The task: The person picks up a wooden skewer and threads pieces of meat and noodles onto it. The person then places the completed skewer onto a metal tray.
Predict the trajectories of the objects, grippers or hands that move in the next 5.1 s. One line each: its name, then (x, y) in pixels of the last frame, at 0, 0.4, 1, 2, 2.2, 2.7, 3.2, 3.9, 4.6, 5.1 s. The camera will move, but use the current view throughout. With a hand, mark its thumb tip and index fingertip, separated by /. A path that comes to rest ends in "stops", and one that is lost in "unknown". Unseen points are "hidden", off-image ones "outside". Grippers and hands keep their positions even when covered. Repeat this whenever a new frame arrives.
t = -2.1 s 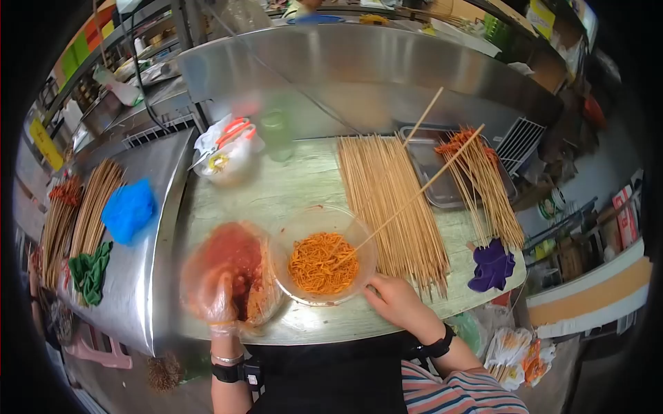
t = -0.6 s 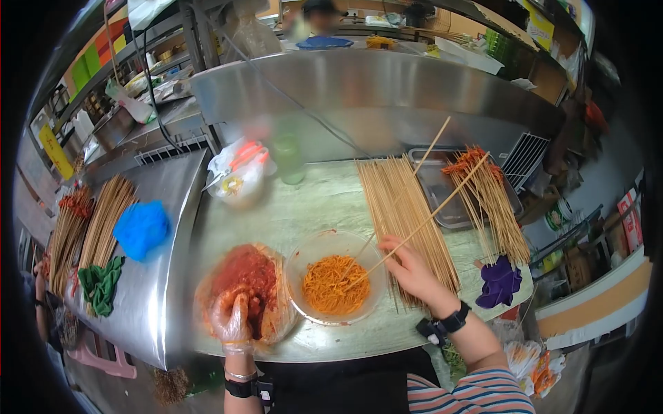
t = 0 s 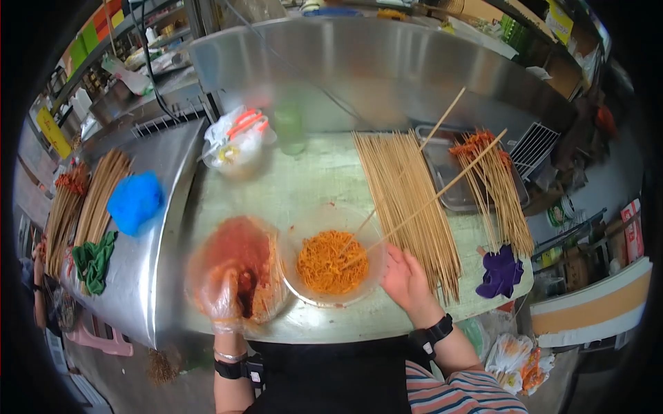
right hand: (406, 250)/(383, 240) (416, 268)/(384, 264) (423, 265)/(389, 255) (409, 278)/(381, 260) (397, 273)/(377, 259) (399, 247)/(385, 236) (373, 255)/(363, 242) (367, 275)/(368, 252) (360, 280)/(363, 260) (362, 281)/(364, 261)

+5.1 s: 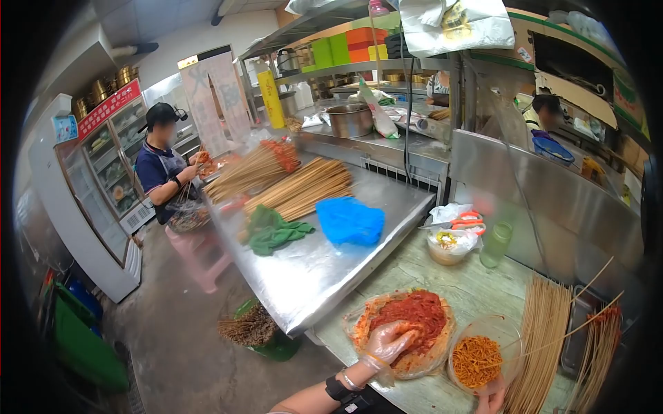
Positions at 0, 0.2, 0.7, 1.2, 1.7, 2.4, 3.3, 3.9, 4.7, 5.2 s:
left hand: (413, 334)/(415, 329) (413, 335)/(415, 329) (414, 335)/(416, 330) (413, 334)/(416, 329) (413, 335)/(415, 331) (412, 335)/(415, 330) (406, 331)/(407, 322) (376, 318)/(392, 318) (401, 324)/(404, 320) (406, 330)/(405, 322)
right hand: (485, 388)/(494, 375) (485, 388)/(494, 375) (485, 387)/(494, 375) (485, 388)/(495, 374) (484, 391)/(496, 374) (502, 398)/(504, 403) (506, 394)/(506, 400) (503, 395)/(508, 394) (514, 391)/(514, 377) (520, 394)/(511, 383)

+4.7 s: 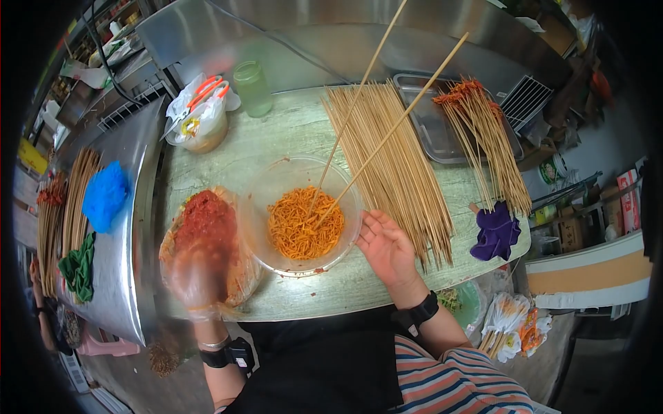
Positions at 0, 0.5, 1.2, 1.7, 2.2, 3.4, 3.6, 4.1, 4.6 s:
clear plastic bowl of orange noodles: (305, 216) (305, 217) (292, 192) stops
left hand: (192, 253)/(194, 245) (202, 255)/(194, 247) (200, 254)/(199, 246) (201, 254)/(198, 246) (200, 255)/(200, 247) (204, 258)/(205, 246) (204, 256)/(206, 247) stops
right hand: (388, 228)/(372, 211) (399, 225)/(372, 223) (348, 258)/(328, 242) (347, 257)/(330, 243) (346, 260)/(329, 251) (343, 263)/(330, 257) (342, 266)/(330, 260) (333, 277)/(328, 270) (345, 261)/(330, 260)

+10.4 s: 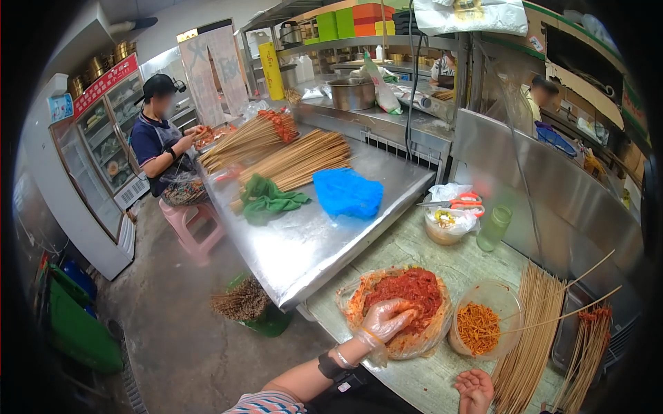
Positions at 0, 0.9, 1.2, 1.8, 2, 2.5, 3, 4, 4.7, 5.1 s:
right hand: (470, 390)/(473, 370) (470, 389)/(467, 395) (477, 395)/(474, 402) stops

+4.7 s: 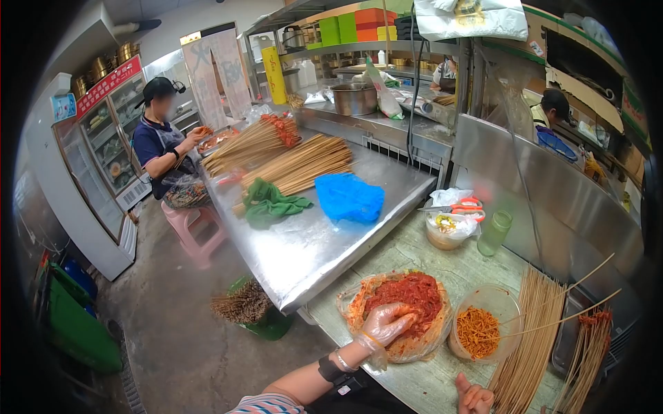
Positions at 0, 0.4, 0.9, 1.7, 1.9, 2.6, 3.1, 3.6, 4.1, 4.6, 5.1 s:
left hand: (410, 318)/(414, 314) (411, 318)/(414, 314) (411, 318)/(414, 314) (405, 311)/(407, 308) (403, 313)/(402, 306) (401, 309)/(402, 305) (404, 310)/(405, 306) (403, 310)/(404, 305) stops
right hand: (477, 397)/(475, 408) (479, 398)/(474, 408) (481, 397)/(475, 407) (488, 389)/(490, 373) (485, 391)/(495, 368) (496, 384)/(494, 397) (493, 388)/(492, 400) (497, 385)/(495, 397) (502, 385)/(496, 393) stops

